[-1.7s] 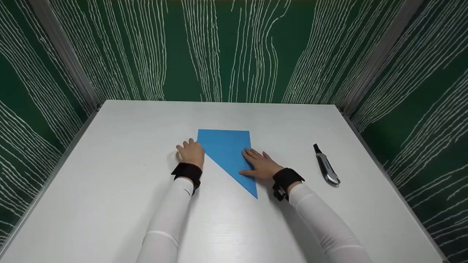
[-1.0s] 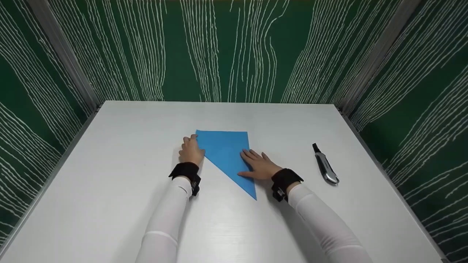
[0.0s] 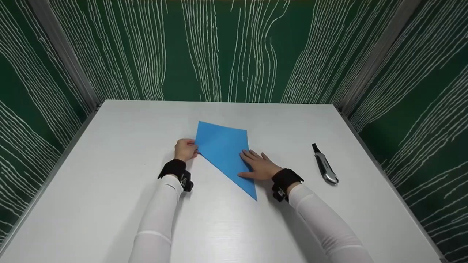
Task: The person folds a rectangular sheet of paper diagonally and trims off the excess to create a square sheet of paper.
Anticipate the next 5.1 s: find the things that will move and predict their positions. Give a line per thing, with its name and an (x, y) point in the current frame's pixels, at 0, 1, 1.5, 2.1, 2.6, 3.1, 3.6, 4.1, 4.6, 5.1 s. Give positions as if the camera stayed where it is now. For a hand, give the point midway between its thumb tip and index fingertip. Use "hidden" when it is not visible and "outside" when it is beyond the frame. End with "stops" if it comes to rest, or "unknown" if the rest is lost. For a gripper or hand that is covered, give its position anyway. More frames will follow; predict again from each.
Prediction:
blue sheet of paper: (228, 151) (233, 151) (236, 153) (237, 156) (239, 163) (240, 175) (238, 173) (234, 169) stops
left hand: (206, 142) (208, 142) (210, 142) (210, 143) (216, 153) (215, 155) (210, 154) (217, 151) (219, 153) (231, 156)
right hand: (249, 162) (265, 148) (266, 148) (264, 151) (263, 153) (264, 157) (264, 154) (256, 155) stops

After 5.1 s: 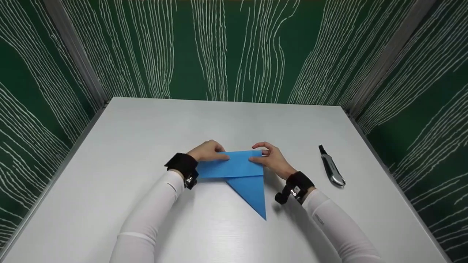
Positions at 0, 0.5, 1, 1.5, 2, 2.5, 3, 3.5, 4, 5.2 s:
left hand: (236, 156) (246, 156) (245, 157) (245, 157) (245, 158) (242, 160) (244, 159) (246, 161) (247, 162) (244, 157)
right hand: (259, 153) (257, 152) (255, 155) (257, 153) (257, 154) (259, 156) (256, 154) (254, 155) (249, 156) (250, 156)

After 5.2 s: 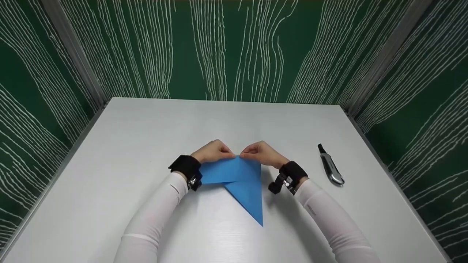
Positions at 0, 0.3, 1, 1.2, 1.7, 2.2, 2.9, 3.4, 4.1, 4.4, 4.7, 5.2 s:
blue sheet of paper: (238, 177) (242, 175) (249, 175) (249, 175) (249, 176) (244, 176) (243, 176) (243, 178) (236, 180) stops
left hand: (244, 156) (239, 155) (229, 156) (227, 156) (223, 155) (218, 155) (216, 154) (215, 157) (241, 161) (246, 165) stops
right hand: (250, 155) (255, 153) (263, 153) (264, 153) (263, 154) (268, 158) (271, 157) (272, 158) (265, 162) (265, 162) (251, 165) (247, 166)

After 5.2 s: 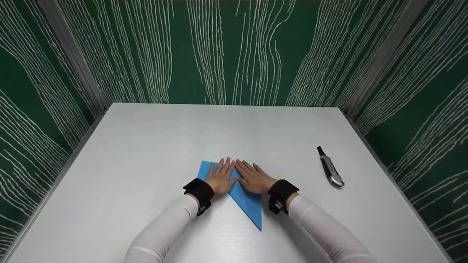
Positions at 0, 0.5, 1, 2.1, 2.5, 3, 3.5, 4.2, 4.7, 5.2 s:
blue sheet of paper: (238, 185) (236, 184) (236, 184) (235, 185) (231, 187) (222, 191) (221, 194) (225, 186) (232, 176) (234, 176)
left hand: (245, 167) (230, 166) (225, 165) (222, 164) (222, 160) (227, 156) (237, 157) (239, 160) (243, 166) unknown
right hand: (247, 169) (247, 169) (259, 171) (269, 176) (266, 185) (257, 199) (247, 191) (245, 182) (249, 176) (255, 170)

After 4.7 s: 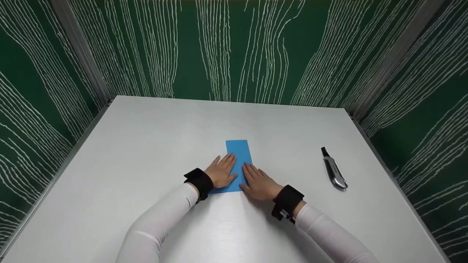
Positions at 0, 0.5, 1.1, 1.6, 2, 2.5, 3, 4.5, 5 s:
silver and black utility knife: (334, 170) (334, 170) (334, 170) (334, 170) (334, 169) (331, 168) (309, 168) (254, 203) (253, 204)
right hand: (251, 174) (257, 169) (322, 153) (340, 166) (341, 168) (338, 168) (319, 171) (269, 206) (269, 207)

